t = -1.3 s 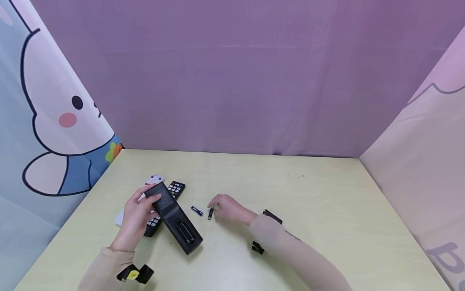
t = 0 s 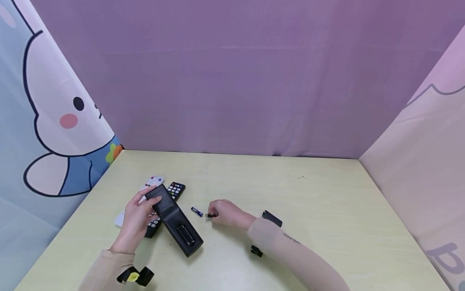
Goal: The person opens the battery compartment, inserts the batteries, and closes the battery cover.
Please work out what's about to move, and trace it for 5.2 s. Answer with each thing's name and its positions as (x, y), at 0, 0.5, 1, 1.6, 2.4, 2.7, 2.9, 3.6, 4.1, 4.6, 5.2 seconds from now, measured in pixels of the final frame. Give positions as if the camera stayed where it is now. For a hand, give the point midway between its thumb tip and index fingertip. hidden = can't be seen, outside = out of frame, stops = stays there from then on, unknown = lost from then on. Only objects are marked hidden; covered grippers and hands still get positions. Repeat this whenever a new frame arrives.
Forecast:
black remote control with battery compartment: (174, 219) (175, 218) (178, 217) (185, 214) (189, 208) (190, 209) (190, 208) (191, 208) (192, 210) stops
black battery: (211, 215) (209, 212) (211, 212) (214, 212) (214, 215) (213, 216) (213, 217) (211, 220) (211, 224) stops
left hand: (157, 192) (158, 192) (161, 190) (165, 187) (169, 185) (169, 185) (169, 186) (169, 186) (172, 186) stops
right hand: (209, 219) (206, 214) (209, 213) (211, 212) (211, 216) (212, 218) (212, 220) (211, 224) (214, 230) stops

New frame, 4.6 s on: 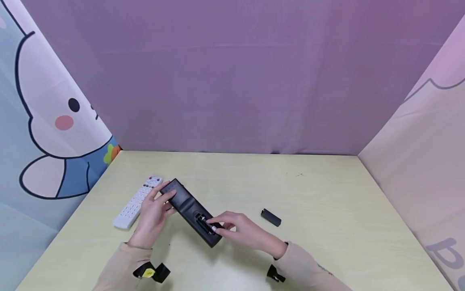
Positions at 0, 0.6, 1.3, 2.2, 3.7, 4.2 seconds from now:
black remote control with battery compartment: (191, 212) (192, 212) (192, 213) (189, 214) (167, 219) (163, 220)
black battery: (209, 225) (208, 224) (208, 225) (204, 226) (184, 230) (179, 231)
left hand: (171, 187) (170, 189) (171, 189) (168, 189) (145, 192) (141, 193)
right hand: (210, 228) (210, 230) (207, 229) (206, 229) (198, 213) (194, 211)

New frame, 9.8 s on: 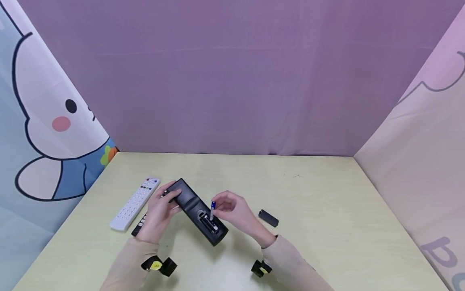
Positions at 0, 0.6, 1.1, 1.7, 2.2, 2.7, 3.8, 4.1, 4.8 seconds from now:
blue and silver battery: (212, 210) (209, 216) (209, 218) (209, 220) (209, 222) (209, 223) stops
right hand: (211, 207) (206, 214) (206, 217) (206, 221) (204, 226) (205, 232) (206, 233) stops

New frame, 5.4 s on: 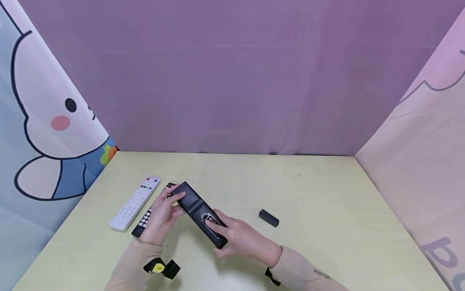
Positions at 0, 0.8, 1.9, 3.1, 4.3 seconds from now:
right hand: (209, 236) (209, 235) (229, 220) (260, 212) (259, 215)

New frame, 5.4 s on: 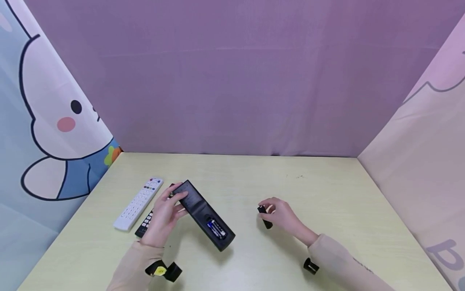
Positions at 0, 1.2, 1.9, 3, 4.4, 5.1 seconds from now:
black remote control with battery compartment: (203, 215) (211, 214) (215, 212) stops
black battery: (219, 227) (226, 226) (230, 223) hidden hidden hidden
blue and silver battery: (215, 230) (223, 229) (226, 225) (226, 221) hidden hidden
black battery cover: (265, 217) (249, 218) (239, 220) (235, 221) (232, 227) (233, 228)
left hand: (183, 189) (191, 188) (194, 187) (195, 186) stops
right hand: (258, 211) (244, 210) (234, 214) (228, 220) (223, 230) (225, 231)

